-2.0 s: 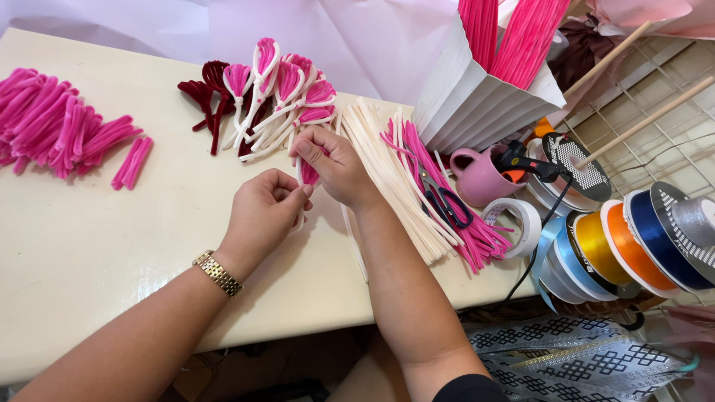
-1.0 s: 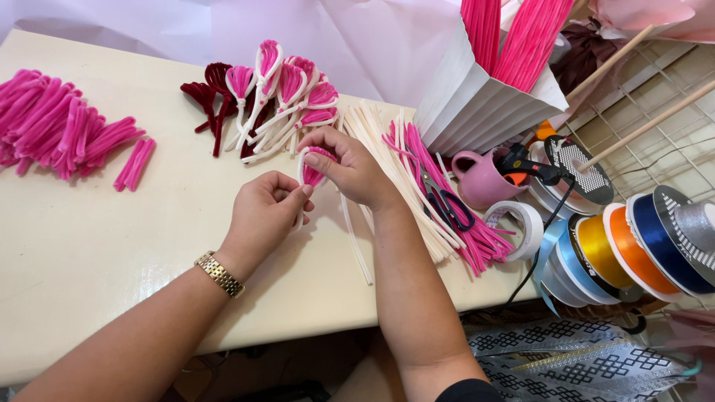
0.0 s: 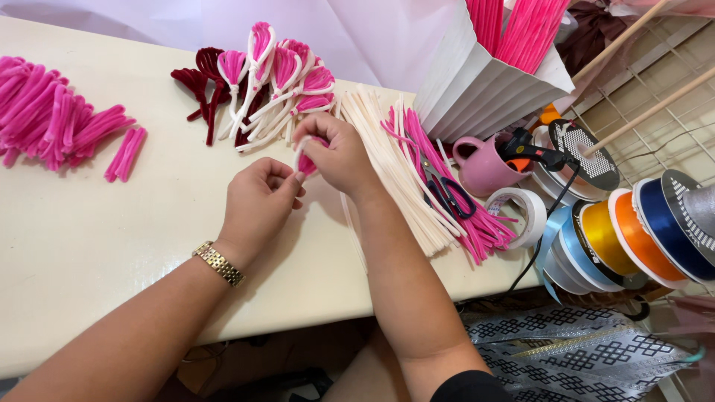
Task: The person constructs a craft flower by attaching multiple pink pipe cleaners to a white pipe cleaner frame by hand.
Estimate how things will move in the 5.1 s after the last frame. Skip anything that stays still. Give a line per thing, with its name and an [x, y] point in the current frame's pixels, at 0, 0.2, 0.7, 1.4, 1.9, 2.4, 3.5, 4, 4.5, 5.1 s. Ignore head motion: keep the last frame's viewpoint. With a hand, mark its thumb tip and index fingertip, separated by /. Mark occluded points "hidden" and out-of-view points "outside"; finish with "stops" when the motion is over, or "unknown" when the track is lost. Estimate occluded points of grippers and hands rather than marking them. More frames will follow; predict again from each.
pink and white pipe cleaner petal: [306, 162] [305, 164] [301, 150] [298, 148] [295, 152] [294, 170] [310, 133] [341, 117] [306, 132] [327, 117]
left hand: [298, 175]/[297, 181] [298, 175]/[298, 181] [291, 170]/[292, 176] [289, 168]/[289, 174] [295, 168]/[286, 171] [282, 160]/[284, 162] [293, 176]/[291, 172] [288, 175]/[293, 177] [274, 172]/[267, 172] [257, 164]/[252, 170]
right hand: [302, 147]/[289, 140] [296, 138]/[292, 139] [321, 110]/[308, 113] [313, 115]/[299, 126] [300, 125]/[294, 117] [286, 143]/[282, 140] [310, 111]/[313, 109] [325, 102]/[327, 125] [282, 128]/[291, 145] [316, 105]/[314, 118]

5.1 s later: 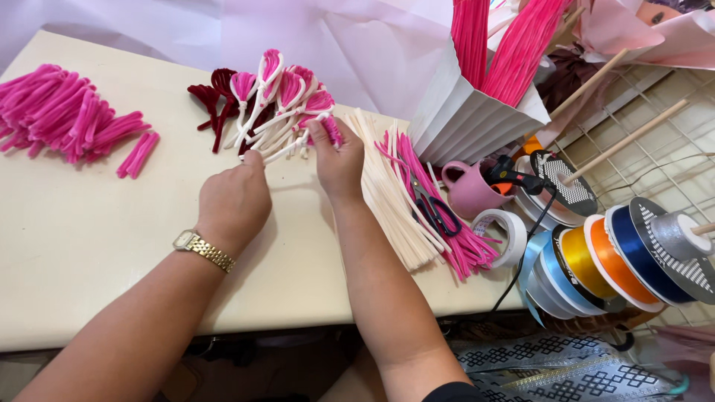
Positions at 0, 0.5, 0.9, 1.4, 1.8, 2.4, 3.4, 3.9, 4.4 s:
pink and white pipe cleaner petal: [322, 131] [300, 141] [238, 52] [227, 64] [227, 66] [248, 86] stops
left hand: [255, 172]/[251, 177] [282, 173]/[284, 188] [227, 90]/[226, 108] [216, 98]/[219, 110] [227, 95]/[222, 104] [240, 101]/[229, 109] [369, 196]/[369, 142] [352, 164]/[350, 129] [335, 161]/[337, 161]
right hand: [312, 119]/[310, 130] [329, 112]/[312, 116] [327, 116]/[306, 123] [319, 123]/[299, 132] [315, 125]/[297, 132] [316, 127]/[301, 131] [320, 135]/[334, 172] [343, 124]/[294, 117] [351, 139]/[298, 116]

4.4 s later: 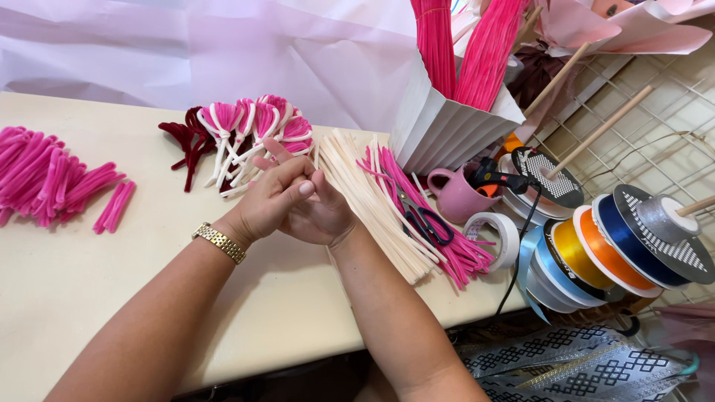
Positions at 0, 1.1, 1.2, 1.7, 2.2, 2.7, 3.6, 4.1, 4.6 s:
long white pipe cleaner: [332, 255] [332, 255] [332, 255] [332, 255] [337, 233] [321, 144] [278, 213] [271, 216] [291, 214]
left hand: [314, 188]/[317, 187] [358, 233]/[341, 183] [355, 235]/[336, 179] [295, 191]/[287, 147] [271, 175]/[261, 166] [265, 165]/[260, 151] [270, 201]/[271, 220] [273, 211]/[277, 221] [258, 216]/[259, 224]
right hand: [326, 166]/[271, 150] [295, 161]/[316, 196] [288, 167]/[316, 198] [321, 152]/[321, 148] [320, 221]/[327, 219] [343, 164]/[339, 161] [301, 197]/[293, 197] [269, 188]/[263, 176] [115, 178]/[106, 182]

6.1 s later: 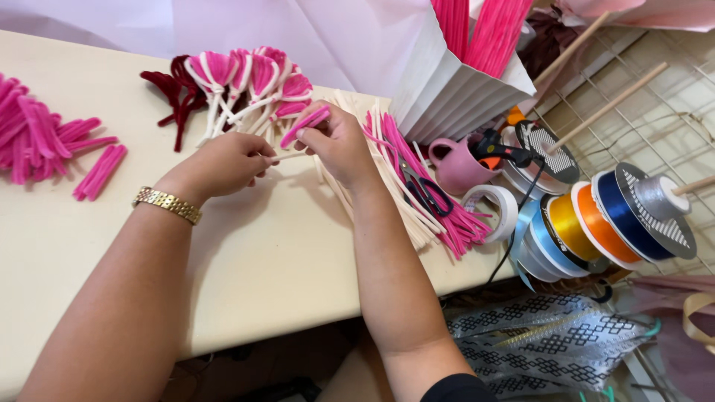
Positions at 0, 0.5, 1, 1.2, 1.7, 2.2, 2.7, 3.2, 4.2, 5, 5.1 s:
long white pipe cleaner: [293, 155] [280, 153] [280, 154] [277, 144] [238, 109] [249, 105] [251, 107] [226, 29] [241, 50] [233, 25] [198, 24]
short folded pink pipe cleaner: [304, 125] [296, 150] [289, 143] [282, 135] [309, 137] [301, 189] stops
left hand: [265, 162]/[270, 164] [262, 155]/[264, 167] [270, 154]/[275, 165] [269, 147]/[276, 155] [227, 116]/[233, 128] [230, 114]/[236, 127] [229, 115]/[236, 127] [195, 64]/[204, 64] [207, 75]/[219, 74] [246, 118]/[293, 125] [226, 85]/[256, 113]
right hand: [296, 131]/[294, 123] [297, 159]/[291, 155] [285, 150]/[292, 145] [282, 140]/[292, 143] [298, 137]/[303, 132] [367, 98]/[362, 71] [367, 102]/[368, 71] [264, 140]/[253, 127] [239, 154]/[241, 161] [240, 169]/[233, 161] [237, 175]/[227, 172]

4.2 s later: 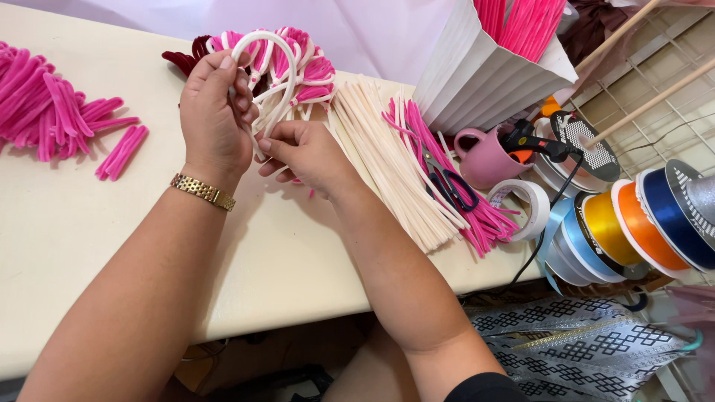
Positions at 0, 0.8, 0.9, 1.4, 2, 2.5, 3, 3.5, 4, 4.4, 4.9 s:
long white pipe cleaner: [266, 35] [258, 6] [222, 4] [176, 29] [186, 28] [208, 35] [220, 65] [240, 71] [275, 96] [277, 103] [293, 108]
short folded pink pipe cleaner: [312, 193] [312, 193] [312, 193] [312, 193] [312, 193] [312, 193] [312, 193] [314, 158] [317, 100] [312, 104] [306, 110]
left hand: [230, 61]/[243, 60] [268, 106]/[317, 115] [249, 70]/[279, 101] [131, 11]/[215, 57] [163, 16]/[216, 55] [210, 36]/[222, 43] [218, 68]/[231, 72] [238, 78]/[238, 75] [273, 101]/[274, 102] [269, 99]/[272, 104] [291, 110]/[293, 107]
right hand: [261, 143]/[262, 150] [261, 159]/[254, 150] [257, 165]/[247, 162] [237, 181]/[226, 177] [238, 181]/[229, 177] [262, 173]/[258, 174] [342, 160]/[328, 152] [337, 158]/[330, 158] [343, 107]/[336, 106] [335, 107]/[329, 108] [302, 105]/[296, 97]

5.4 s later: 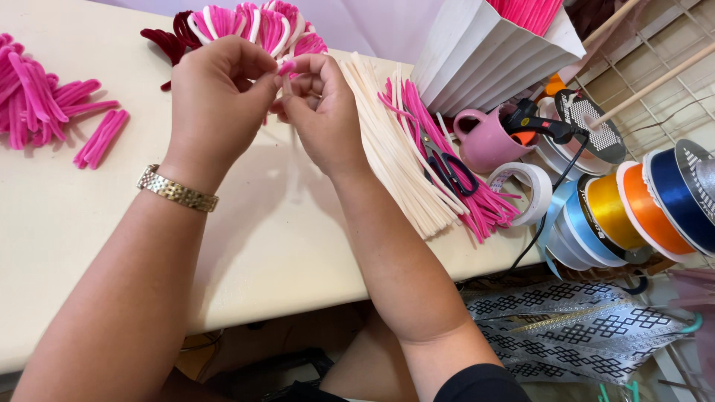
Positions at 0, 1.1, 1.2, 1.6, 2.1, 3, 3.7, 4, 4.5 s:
long white pipe cleaner: [278, 80] [283, 78] [282, 78] [277, 88] [279, 90] [287, 82] [276, 82] [277, 85] [307, 88]
short folded pink pipe cleaner: [286, 70] [285, 110] [283, 110] [281, 116] [278, 126] [287, 103] [279, 111] [281, 116] [304, 91]
left hand: [268, 81]/[273, 77] [277, 79]/[275, 76] [274, 81]/[273, 78] [262, 90]/[265, 81] [276, 93]/[259, 77] [284, 84]/[263, 66] [269, 85]/[248, 61] [275, 87]/[255, 61] [291, 90]/[284, 70]
right hand: [280, 88]/[286, 71] [282, 80]/[278, 64] [279, 82]/[277, 67] [279, 94]/[278, 79] [282, 97]/[280, 84] [296, 80]/[290, 70] [296, 96]/[280, 81] [289, 93]/[283, 83] [313, 68]/[321, 98]

